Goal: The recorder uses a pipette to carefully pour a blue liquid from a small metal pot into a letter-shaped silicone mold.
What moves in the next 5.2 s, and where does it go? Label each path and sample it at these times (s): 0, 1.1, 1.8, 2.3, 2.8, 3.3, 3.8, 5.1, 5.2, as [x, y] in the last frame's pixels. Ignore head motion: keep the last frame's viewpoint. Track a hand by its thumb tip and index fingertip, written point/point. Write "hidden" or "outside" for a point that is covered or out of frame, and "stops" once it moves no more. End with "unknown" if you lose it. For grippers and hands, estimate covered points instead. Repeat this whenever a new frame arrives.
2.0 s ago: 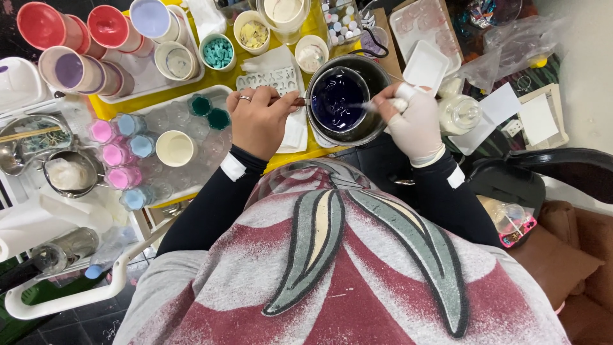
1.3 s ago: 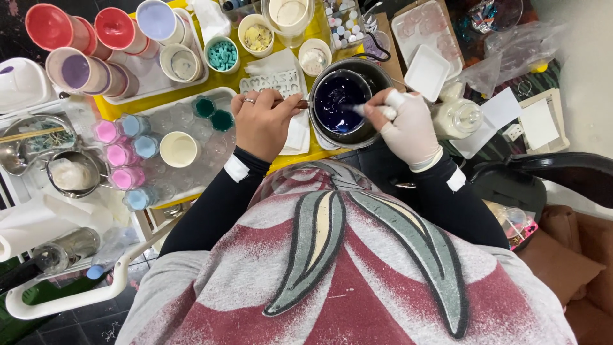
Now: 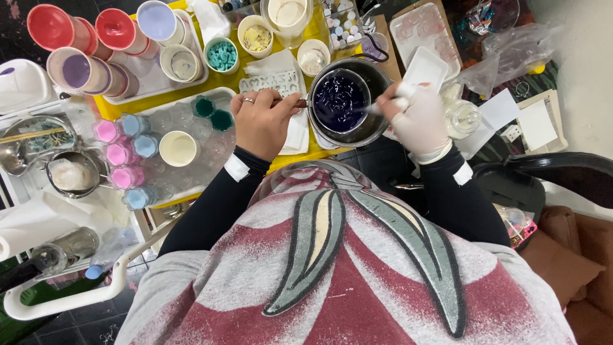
long metal spoon with white wrapped handle: [375, 109] [362, 100] [364, 111] [372, 97] [374, 112] [369, 100] [379, 108] [379, 103] [367, 97]

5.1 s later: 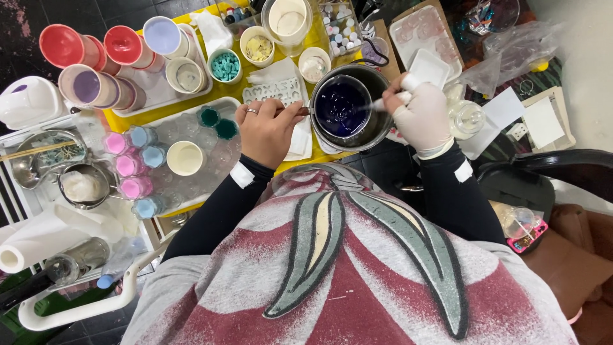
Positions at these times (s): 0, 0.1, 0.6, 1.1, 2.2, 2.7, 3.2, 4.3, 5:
long metal spoon with white wrapped handle: [379, 105] [368, 99] [380, 105] [360, 112] [379, 105] [368, 114] [374, 100] [375, 111] [382, 111]
right hand: [382, 97]/[382, 98] [375, 97]/[377, 98] [383, 96]/[383, 99] [367, 105]/[371, 106] [381, 98]/[384, 99] [374, 102]/[378, 105] [380, 98]/[382, 101] [378, 100]/[380, 103] [396, 99]/[398, 101]

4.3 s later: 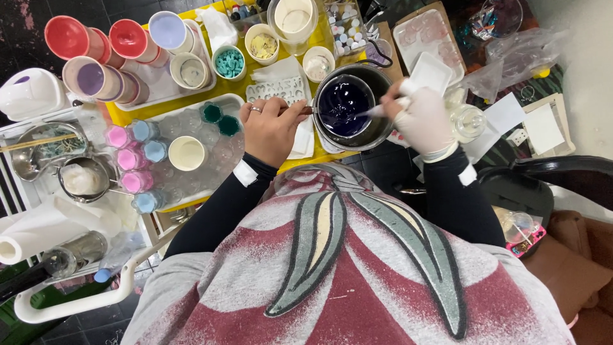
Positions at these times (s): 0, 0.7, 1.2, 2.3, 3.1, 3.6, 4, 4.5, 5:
long metal spoon with white wrapped handle: [378, 111] [385, 111] [382, 102] [366, 125] [379, 104] [375, 97] [375, 97] [371, 100] [392, 104]
left hand: [300, 116]/[304, 103] [301, 115]/[305, 103] [301, 116]/[305, 103] [301, 115]/[302, 102] [304, 117]/[301, 100] [285, 110]/[269, 95] [283, 109]/[282, 105] [280, 99]/[276, 99] [294, 48]/[293, 49]
right hand: [381, 100]/[383, 103] [399, 100]/[401, 102] [383, 109]/[391, 107] [365, 129]/[375, 126] [382, 104]/[387, 94] [376, 98]/[380, 94] [375, 95]/[378, 95] [377, 99]/[379, 97] [404, 109]/[406, 102]

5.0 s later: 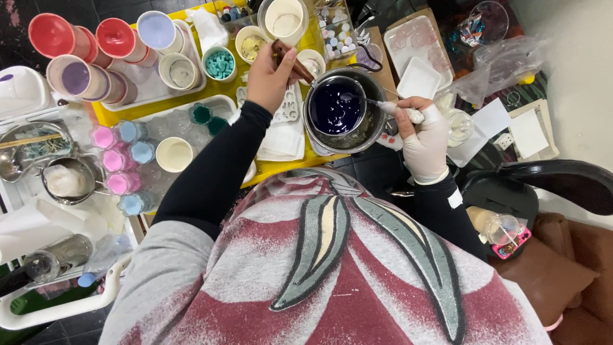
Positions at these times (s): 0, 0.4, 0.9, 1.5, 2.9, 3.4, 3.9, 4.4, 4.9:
long metal spoon with white wrapped handle: [387, 106] [375, 118] [382, 111] [365, 107] [377, 100] [401, 105] [377, 106] [364, 96] [365, 112]
small translucent silicone number mold: [281, 141] [281, 141] [281, 141] [281, 141] [281, 141] [292, 140] [275, 130] [281, 141] [277, 149]
left hand: [291, 51]/[289, 51] [300, 46]/[299, 35] [273, 123]/[271, 114] [285, 153]/[285, 128] [286, 153]/[281, 127] [286, 150]/[279, 141] [279, 139]/[268, 131] [289, 159]/[281, 146] [284, 160]/[283, 145]
right hand: [398, 111]/[400, 105] [382, 113]/[383, 113] [390, 104]/[392, 105] [373, 111]/[377, 108] [383, 103]/[387, 101] [421, 108]/[423, 108] [382, 109]/[389, 106] [378, 96]/[380, 94] [371, 109]/[374, 104]

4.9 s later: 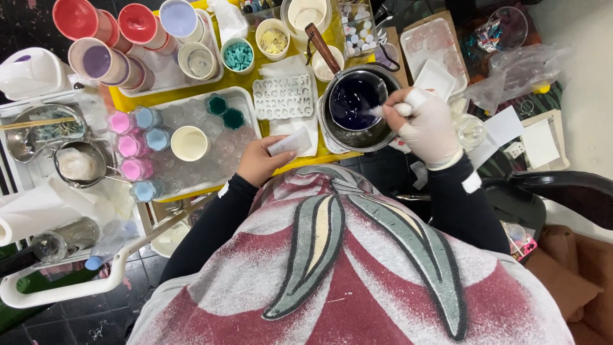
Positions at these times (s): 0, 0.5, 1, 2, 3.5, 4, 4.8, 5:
long metal spoon with white wrapped handle: [379, 111] [370, 117] [383, 124] [388, 119] [386, 125] [377, 130] [385, 132] [394, 124]
small translucent silicone number mold: [291, 144] [288, 144] [301, 141] [312, 134] [339, 97] [343, 91] [303, 105] [306, 106]
left hand: [293, 155]/[292, 140] [277, 135]/[293, 130] [285, 127]/[313, 116] [291, 106]/[319, 113] [344, 95]/[343, 80] [349, 88]/[345, 73] [310, 100]/[311, 85] [314, 104]/[312, 87]
right hand: [386, 108]/[389, 103] [369, 130]/[372, 117] [381, 134]/[384, 122] [393, 119]/[403, 104] [385, 145]/[399, 147] [373, 157]/[383, 155] [388, 144]/[395, 141] [398, 134]/[405, 130]

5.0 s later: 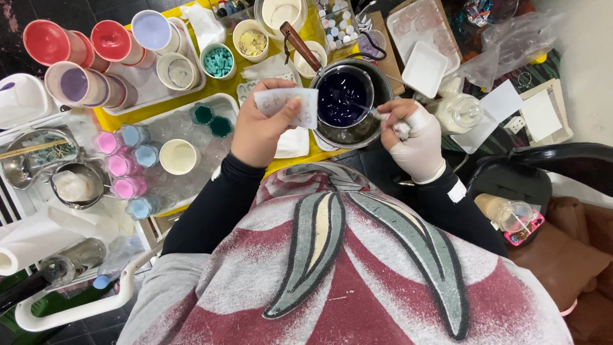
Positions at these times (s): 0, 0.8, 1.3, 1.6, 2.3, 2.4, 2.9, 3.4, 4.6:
long metal spoon with white wrapped handle: [380, 115] [371, 116] [373, 120] [365, 115] [381, 115] [379, 116] [361, 130] [371, 109] [400, 100]
small translucent silicone number mold: [287, 106] [322, 94] [304, 90] [291, 101] [321, 97] [324, 97] [320, 88] [302, 98] [298, 99]
left hand: [295, 103]/[292, 87] [330, 92]/[323, 76] [313, 88]/[307, 71] [297, 98]/[295, 80] [330, 98]/[322, 81] [332, 97]/[324, 80] [329, 86]/[319, 71] [308, 96]/[307, 77] [306, 99]/[299, 85]
right hand: [385, 125]/[392, 121] [375, 136]/[389, 136] [375, 140]/[387, 139] [371, 132]/[377, 128] [385, 133]/[400, 135] [381, 135]/[398, 137] [364, 154]/[375, 153] [372, 130]/[380, 125] [422, 94]/[435, 93]

